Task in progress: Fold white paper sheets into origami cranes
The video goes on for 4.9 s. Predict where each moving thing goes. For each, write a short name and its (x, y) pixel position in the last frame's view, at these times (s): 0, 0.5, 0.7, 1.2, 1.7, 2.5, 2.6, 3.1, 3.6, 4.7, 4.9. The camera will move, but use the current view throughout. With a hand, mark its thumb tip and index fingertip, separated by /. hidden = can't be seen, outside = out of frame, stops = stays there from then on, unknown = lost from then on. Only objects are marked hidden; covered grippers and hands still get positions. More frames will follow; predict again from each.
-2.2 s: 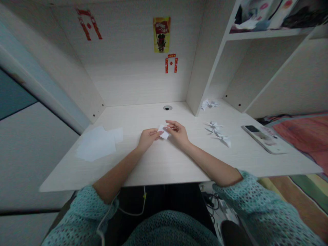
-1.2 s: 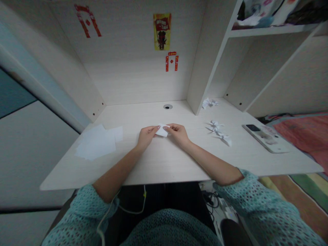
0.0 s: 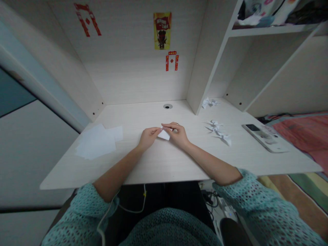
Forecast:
left hand: (162, 130)/(165, 131) (161, 128)/(163, 130) (161, 129)/(163, 131) (163, 131)/(164, 132) (163, 132)/(163, 134) (163, 131)/(163, 133) (164, 131)/(163, 132) (164, 131)/(163, 134) (161, 130)/(160, 134) stops
right hand: (165, 128)/(162, 126) (163, 129)/(163, 123) (164, 129)/(164, 124) (163, 130)/(164, 131) (165, 130)/(170, 134) (167, 126)/(167, 129) (166, 127)/(166, 129) (169, 124)/(169, 127) (168, 124)/(168, 127) (167, 127)/(165, 128) (172, 121)/(168, 121)

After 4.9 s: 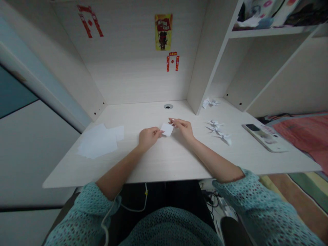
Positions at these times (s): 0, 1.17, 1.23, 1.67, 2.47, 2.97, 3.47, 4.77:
small folded white paper: (167, 129) (163, 124) (163, 124) (153, 119) (164, 128) (160, 129) (160, 134) (162, 125)
left hand: (164, 131)/(162, 135) (161, 126)/(161, 131) (161, 126)/(161, 130) (153, 122)/(154, 128) (162, 129)/(161, 130) (159, 126)/(158, 129) (161, 129)/(160, 130) (161, 127)/(161, 130)
right hand: (173, 121)/(169, 121) (163, 129)/(164, 133) (163, 129)/(164, 133) (168, 124)/(165, 128) (168, 126)/(168, 131) (164, 132)/(165, 136) (164, 130)/(163, 131) (164, 132)/(162, 127)

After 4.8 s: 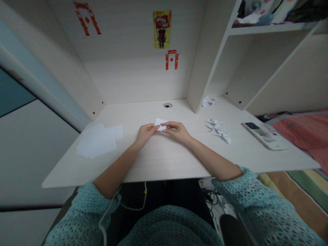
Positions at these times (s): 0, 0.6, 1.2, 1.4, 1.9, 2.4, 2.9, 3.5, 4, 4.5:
left hand: (160, 126)/(160, 129) (161, 127)/(162, 130) (162, 127)/(161, 121) (162, 127)/(161, 122) (160, 125)/(159, 120) (160, 126)/(160, 123) (159, 125)/(158, 122) (158, 124)/(158, 121) (159, 125)/(157, 118) (161, 126)/(157, 117)
right hand: (164, 131)/(161, 126) (166, 125)/(166, 128) (168, 123)/(168, 128) (168, 123)/(167, 128) (166, 125)/(165, 124) stops

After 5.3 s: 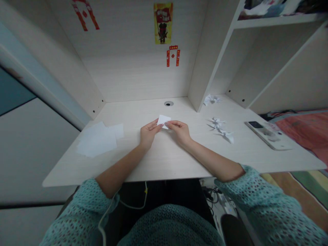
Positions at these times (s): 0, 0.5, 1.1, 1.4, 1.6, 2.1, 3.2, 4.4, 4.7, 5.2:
left hand: (163, 125)/(159, 119) (163, 126)/(161, 120) (165, 127)/(164, 125) (166, 128)/(164, 125) (166, 128)/(165, 125) (166, 128)/(166, 124) (163, 127)/(164, 125) (159, 122)/(158, 126) (159, 123)/(157, 119) (162, 128)/(162, 121)
right hand: (167, 124)/(167, 123) (167, 124)/(168, 122) (167, 124)/(171, 123) (167, 124)/(177, 126) (167, 125)/(176, 127) (168, 123)/(176, 125) (167, 124)/(169, 120) (164, 126)/(164, 119) (162, 129)/(161, 122) (166, 126)/(164, 123)

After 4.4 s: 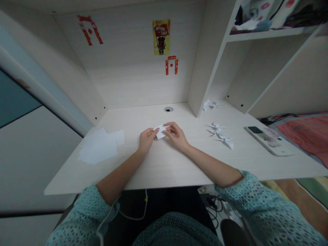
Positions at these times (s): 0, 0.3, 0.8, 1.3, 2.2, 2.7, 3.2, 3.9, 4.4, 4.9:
left hand: (160, 129)/(159, 132) (159, 130)/(158, 125) (162, 135)/(162, 127) (161, 130)/(161, 128) (160, 131)/(159, 130) (159, 130)/(158, 129) (161, 131)/(159, 130) (161, 131)/(155, 129) (165, 134)/(156, 126) (163, 134)/(162, 130)
right hand: (164, 133)/(164, 126) (163, 136)/(161, 129) (166, 133)/(165, 129) (166, 133)/(165, 131) (166, 132)/(167, 130) stops

